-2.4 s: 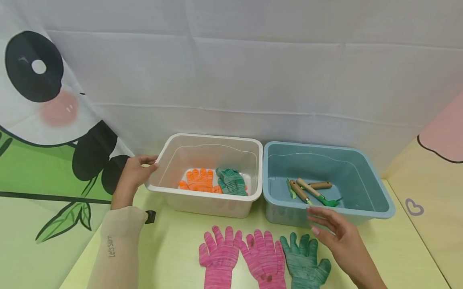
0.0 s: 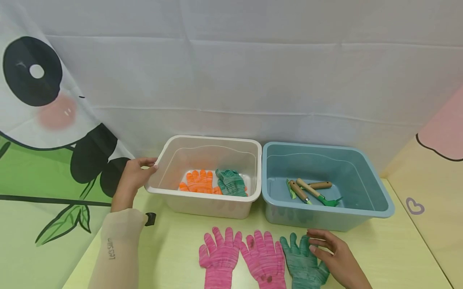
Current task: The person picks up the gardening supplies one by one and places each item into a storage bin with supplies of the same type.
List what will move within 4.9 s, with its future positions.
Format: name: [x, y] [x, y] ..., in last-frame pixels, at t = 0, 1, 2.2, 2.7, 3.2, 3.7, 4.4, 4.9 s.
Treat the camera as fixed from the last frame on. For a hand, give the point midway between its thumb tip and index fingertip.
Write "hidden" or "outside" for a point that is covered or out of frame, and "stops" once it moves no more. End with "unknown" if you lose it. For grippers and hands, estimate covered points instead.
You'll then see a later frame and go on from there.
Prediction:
right hand: [301, 237] [302, 242] [304, 249] [308, 251] [316, 252] [310, 254] [307, 256] [305, 256]

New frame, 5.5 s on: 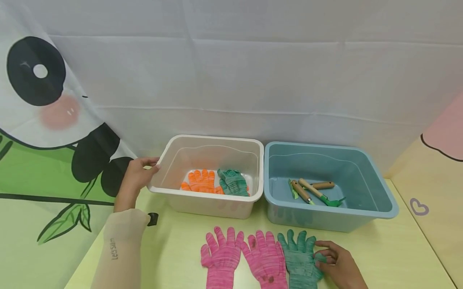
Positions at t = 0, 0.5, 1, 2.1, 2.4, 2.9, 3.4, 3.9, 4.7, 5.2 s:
green knit glove: [301, 263] [300, 264] [299, 261] [289, 255] [283, 250] [276, 239] [273, 229] [267, 215] [257, 189] [250, 174]
right hand: [308, 251] [303, 249] [300, 246] [288, 240] [283, 235] [276, 222] [271, 210] [265, 192] [258, 170] [252, 155]

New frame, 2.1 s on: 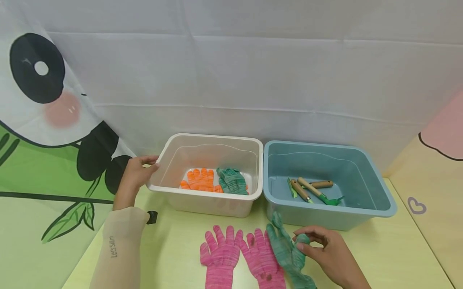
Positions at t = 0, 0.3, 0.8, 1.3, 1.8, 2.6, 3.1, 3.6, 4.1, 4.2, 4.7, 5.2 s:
green knit glove: [289, 254] [283, 248] [276, 237] [273, 228] [267, 214] [257, 188] [250, 172] [245, 161] [240, 158] [239, 158] [234, 159] [233, 159]
right hand: [288, 238] [283, 233] [276, 221] [271, 208] [265, 190] [258, 169] [252, 154] [245, 142] [239, 138] [239, 138] [233, 134] [230, 131]

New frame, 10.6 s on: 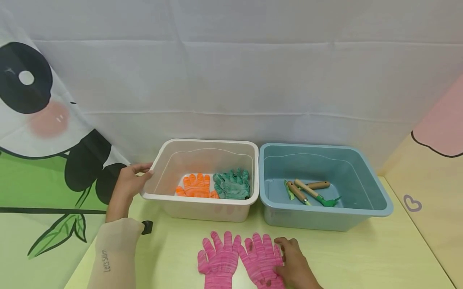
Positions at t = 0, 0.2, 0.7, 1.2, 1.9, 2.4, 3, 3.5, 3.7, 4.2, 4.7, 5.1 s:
pink knit glove with brown stains: [263, 263] [264, 263] [266, 263] [268, 261] [271, 257] [268, 254] [265, 250] [261, 247] [258, 244] [256, 240] [254, 236] [252, 233]
right hand: [267, 253] [267, 254] [272, 254] [272, 249] [271, 241] [267, 238] [264, 234] [259, 229] [256, 227] [253, 221] [252, 216] [249, 211]

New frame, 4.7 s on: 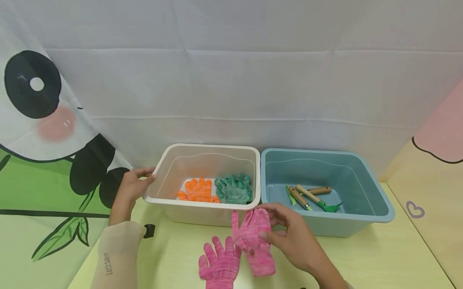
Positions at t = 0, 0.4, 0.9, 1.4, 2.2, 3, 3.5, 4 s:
pink knit glove with brown stains: [255, 239] [252, 236] [252, 233] [250, 226] [252, 205] [245, 194] [240, 189] [235, 185]
right hand: [253, 220] [250, 215] [249, 209] [248, 200] [252, 182] [245, 170] [239, 166] [235, 162]

